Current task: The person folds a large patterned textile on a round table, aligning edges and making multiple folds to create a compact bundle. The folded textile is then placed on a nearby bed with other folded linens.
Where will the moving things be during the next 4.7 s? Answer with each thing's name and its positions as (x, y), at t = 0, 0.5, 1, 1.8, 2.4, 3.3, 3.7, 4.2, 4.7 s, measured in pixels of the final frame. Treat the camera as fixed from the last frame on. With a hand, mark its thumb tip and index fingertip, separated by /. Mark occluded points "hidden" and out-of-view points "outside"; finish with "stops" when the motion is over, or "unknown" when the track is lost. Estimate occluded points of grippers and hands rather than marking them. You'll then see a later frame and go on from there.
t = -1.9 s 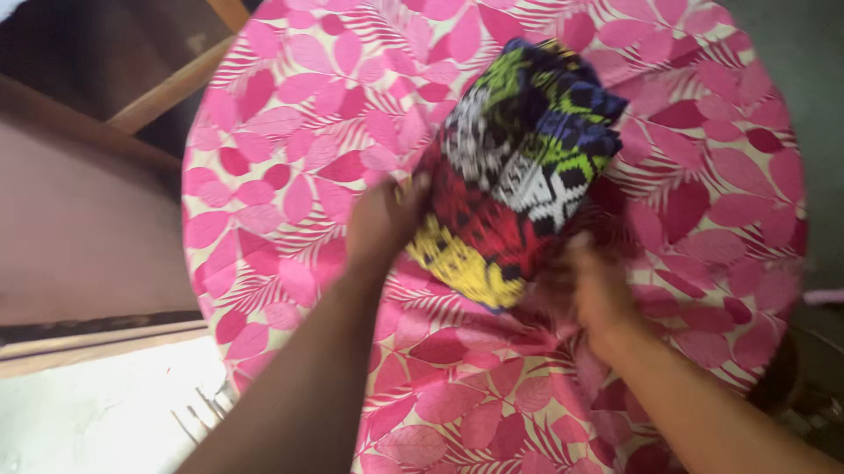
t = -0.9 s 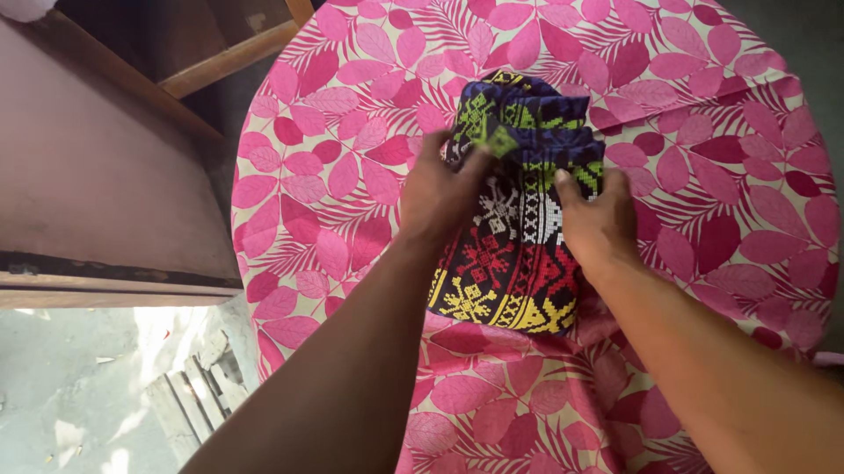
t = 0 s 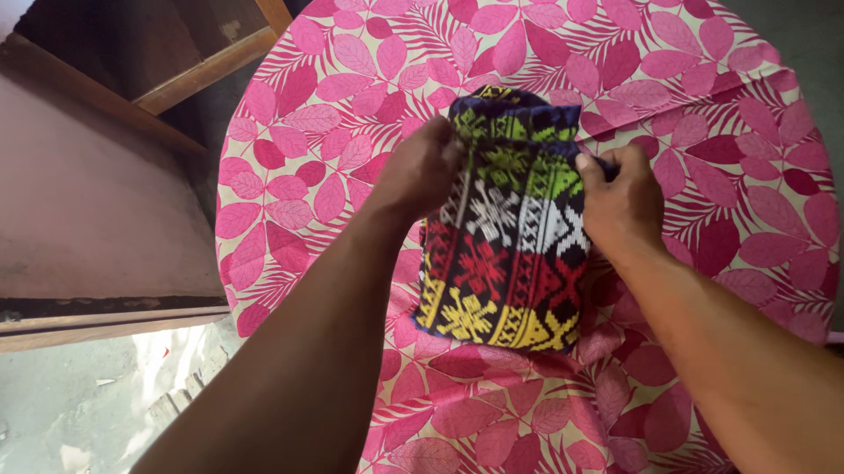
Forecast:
multicolored patterned textile: (504, 224) (508, 214) (520, 218) (505, 214) (503, 220) (499, 256) (457, 307) (288, 364) (211, 281)
left hand: (458, 145)/(455, 144) (439, 143)/(435, 141) (499, 211)/(476, 151) (486, 208)/(465, 163) (464, 272)/(424, 224) (438, 252)/(452, 265) (407, 308)/(423, 302) (154, 345)/(233, 352) (50, 289)/(136, 284)
right hand: (580, 158)/(606, 163) (558, 170)/(570, 196) (583, 173)/(621, 163) (502, 235)/(530, 191) (508, 238)/(536, 194) (539, 253)/(505, 273) (511, 305)/(468, 313) (380, 315)/(355, 322) (298, 291)/(278, 273)

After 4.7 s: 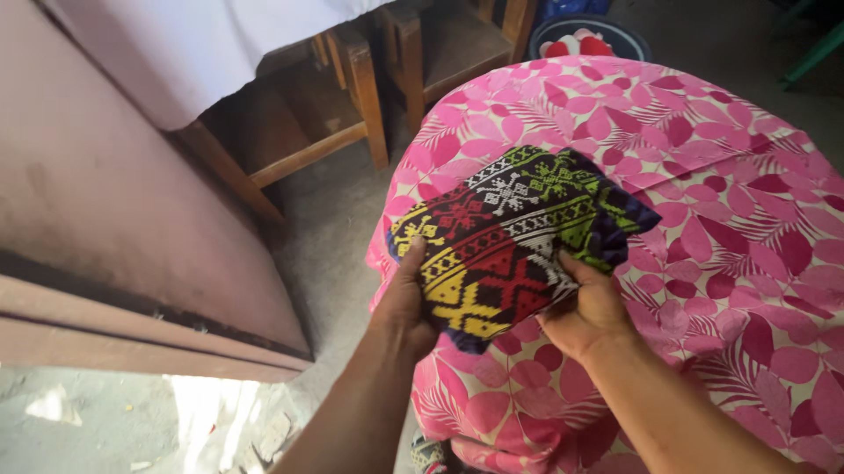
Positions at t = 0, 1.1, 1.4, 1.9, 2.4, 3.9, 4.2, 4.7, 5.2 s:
multicolored patterned textile: (512, 240) (484, 84) (472, 37) outside outside outside outside outside outside
left hand: (422, 239)/(460, 243) (403, 51)/(433, 57) (396, 9)/(426, 14) outside outside outside outside outside outside
right hand: (563, 250)/(544, 240) (538, 112)/(521, 108) (522, 57)/(505, 54) outside outside outside outside outside outside

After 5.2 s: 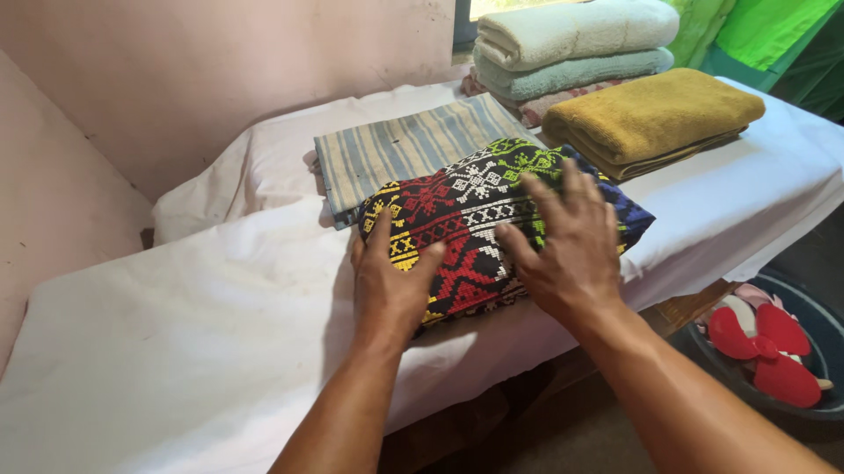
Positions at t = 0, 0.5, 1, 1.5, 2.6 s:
multicolored patterned textile: (491, 226) (486, 232) (491, 224) (495, 212) (495, 200)
left hand: (443, 248)/(379, 208) (470, 263)/(387, 206) (464, 255)/(386, 197) (439, 249)/(383, 202) (306, 183)/(374, 165)
right hand: (502, 228)/(537, 172) (501, 230)/(540, 193) (501, 223)/(543, 187) (519, 223)/(552, 186) (591, 245)/(588, 226)

